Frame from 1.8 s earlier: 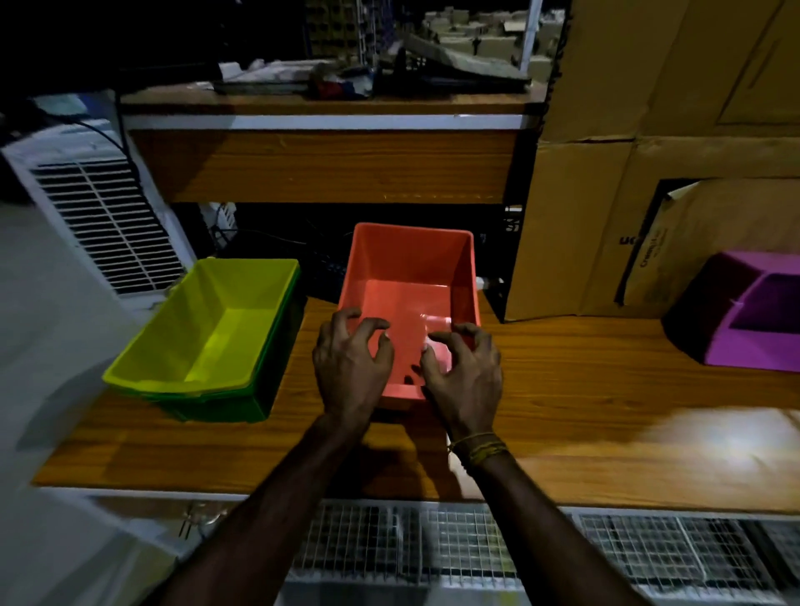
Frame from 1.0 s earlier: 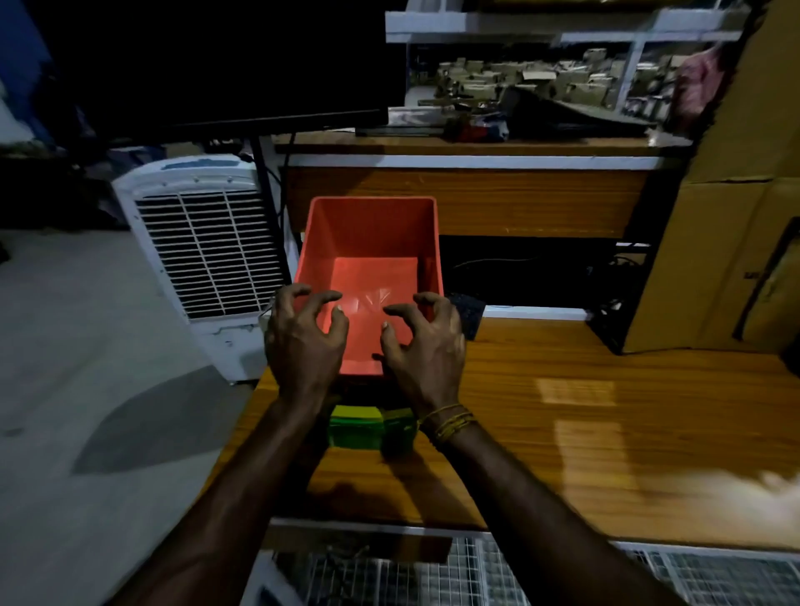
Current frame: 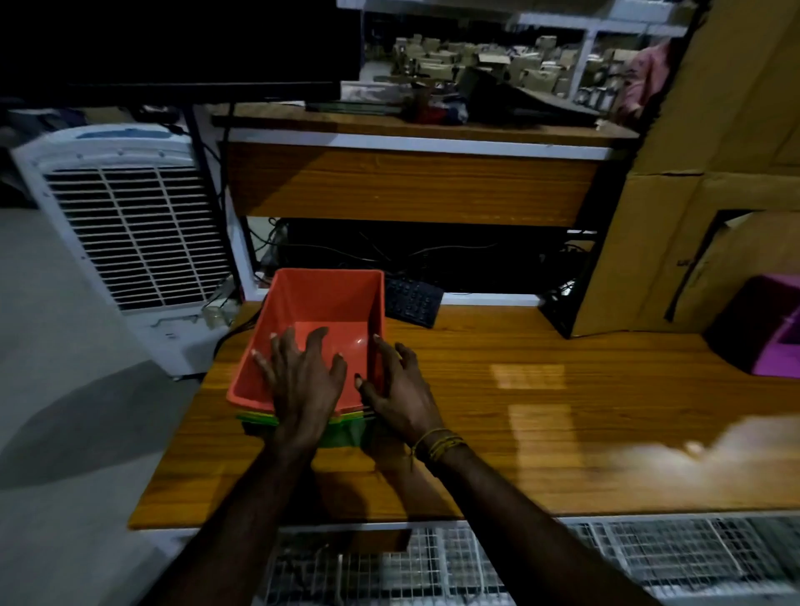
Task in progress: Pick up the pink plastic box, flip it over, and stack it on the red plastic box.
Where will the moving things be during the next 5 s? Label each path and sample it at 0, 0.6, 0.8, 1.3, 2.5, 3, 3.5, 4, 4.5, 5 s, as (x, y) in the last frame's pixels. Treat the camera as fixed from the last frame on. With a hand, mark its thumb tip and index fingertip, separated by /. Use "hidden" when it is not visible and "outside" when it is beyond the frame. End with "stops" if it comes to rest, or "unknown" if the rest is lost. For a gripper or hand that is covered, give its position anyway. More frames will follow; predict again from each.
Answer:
red plastic box: (315, 340) (529, 316) stops
pink plastic box: (765, 325) (765, 325) (765, 325) (765, 325) (761, 357) (744, 375) (724, 382) (707, 382) (645, 385) (645, 387)
left hand: (338, 357)/(321, 331) (641, 396)/(629, 364) (725, 415)/(710, 379) outside/(789, 339) (778, 309)/(783, 291) outside outside (799, 379)/outside (666, 395)/(687, 383) (647, 390)/(663, 387)
right hand: (359, 378)/(379, 336) (667, 416)/(690, 385) (758, 433)/(787, 403) outside outside unknown

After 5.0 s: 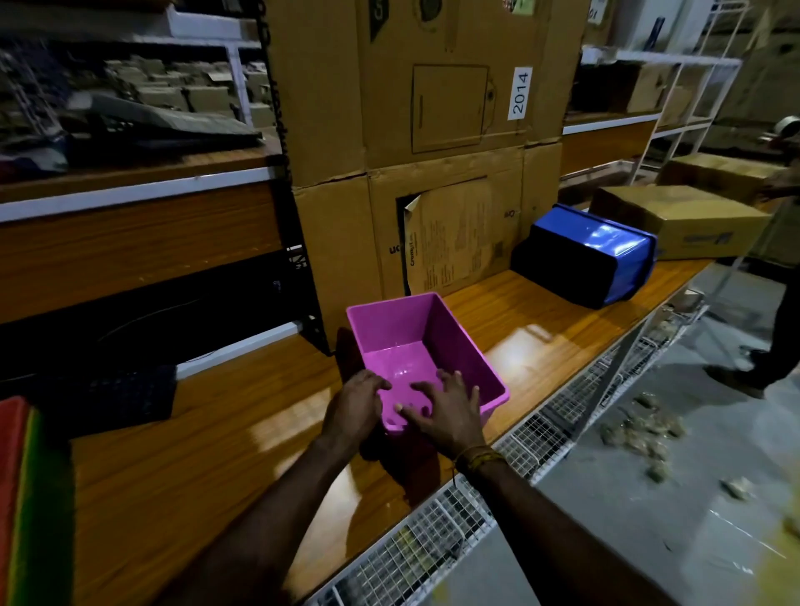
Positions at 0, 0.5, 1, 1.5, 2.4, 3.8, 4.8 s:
pink plastic box: (419, 362) (420, 364) (417, 371) (426, 382) (412, 382) (330, 401) outside
left hand: (371, 397)/(386, 384) (376, 398)/(384, 390) (394, 401)/(404, 383) (393, 365)/(390, 355) (377, 313)/(372, 325) (284, 405)/(285, 395) outside
right hand: (397, 406)/(412, 385) (395, 426)/(400, 421) (454, 394)/(466, 377) (479, 358)/(481, 357) (451, 304)/(455, 323) (381, 379)/(391, 365) outside

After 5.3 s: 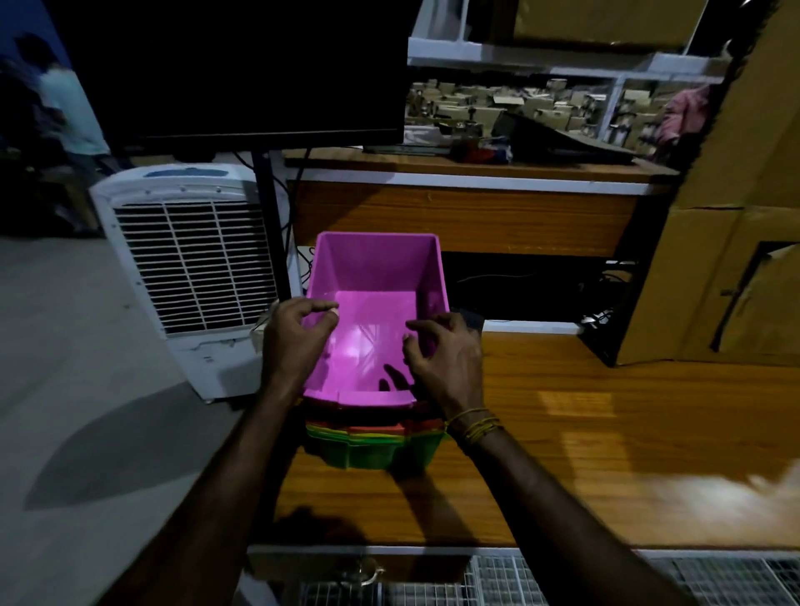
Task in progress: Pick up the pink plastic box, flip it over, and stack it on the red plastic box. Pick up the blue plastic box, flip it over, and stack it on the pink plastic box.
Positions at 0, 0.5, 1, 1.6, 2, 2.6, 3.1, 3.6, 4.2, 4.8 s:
pink plastic box: (375, 322) (377, 351) (378, 356) (379, 348) stops
left hand: (336, 315)/(336, 309) (359, 359)/(357, 354) (364, 366)/(352, 353) (531, 372)/(525, 356) (680, 422)/(671, 401) outside outside outside outside outside
right hand: (409, 340)/(412, 326) (406, 371)/(416, 352) (410, 375)/(421, 355) (561, 388)/(566, 370) (729, 430)/(731, 410) outside outside outside outside outside

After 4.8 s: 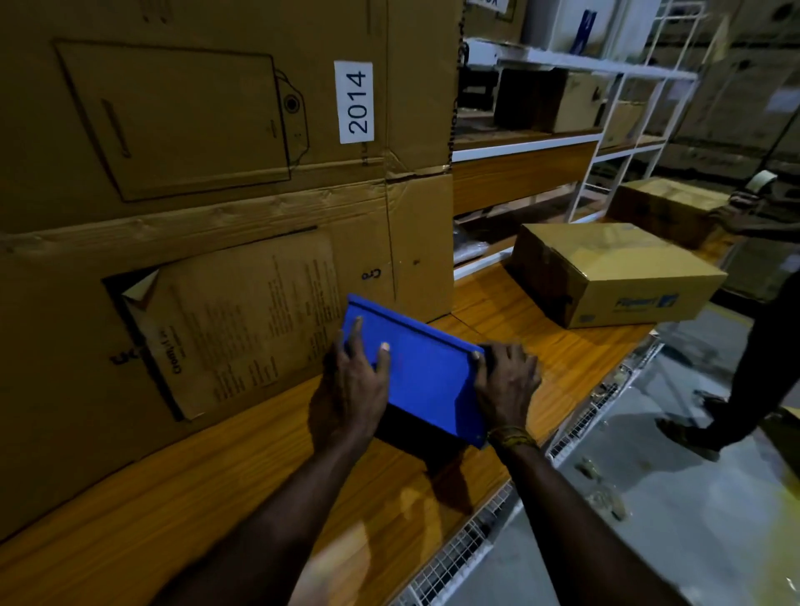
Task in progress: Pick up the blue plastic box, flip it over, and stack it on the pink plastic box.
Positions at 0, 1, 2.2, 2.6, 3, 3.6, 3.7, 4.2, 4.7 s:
blue plastic box: (415, 381) (290, 477) outside outside outside outside outside outside outside
left hand: (376, 346)/(351, 324) (190, 513)/(146, 474) outside outside outside outside outside outside outside
right hand: (476, 358)/(480, 358) (315, 511)/(330, 487) outside outside outside outside outside outside outside

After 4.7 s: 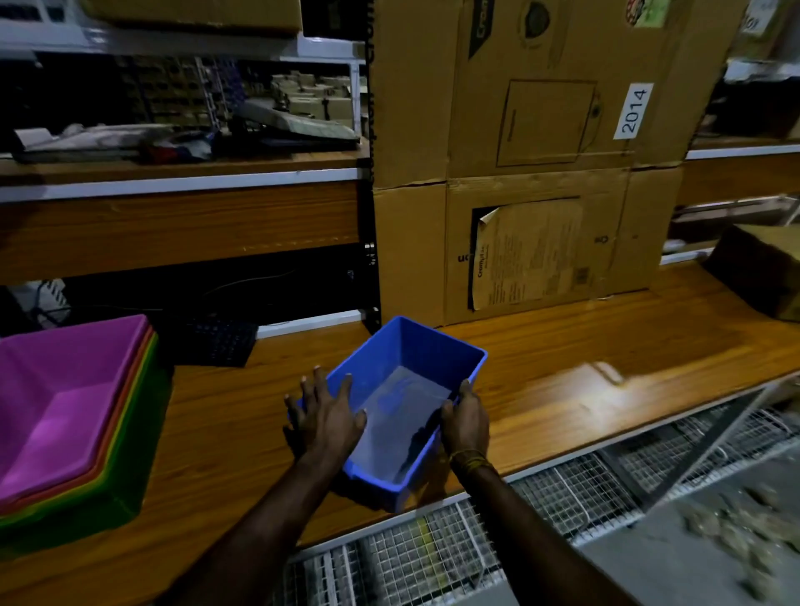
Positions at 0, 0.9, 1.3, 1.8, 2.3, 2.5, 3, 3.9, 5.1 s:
blue plastic box: (400, 410) (416, 401) (393, 412) (357, 418) (285, 448) (251, 455) (3, 321) outside outside
left hand: (363, 410)/(347, 374) (364, 347)/(368, 353) (338, 398)/(335, 397) (312, 432)/(306, 417) (246, 449)/(249, 434) (206, 440)/(214, 427) outside outside outside
right hand: (449, 406)/(457, 388) (460, 338)/(463, 362) (430, 382)/(431, 382) (393, 416)/(414, 398) (320, 450)/(340, 427) (290, 451)/(308, 434) (55, 326)/(96, 297) outside (27, 423)/(61, 399)

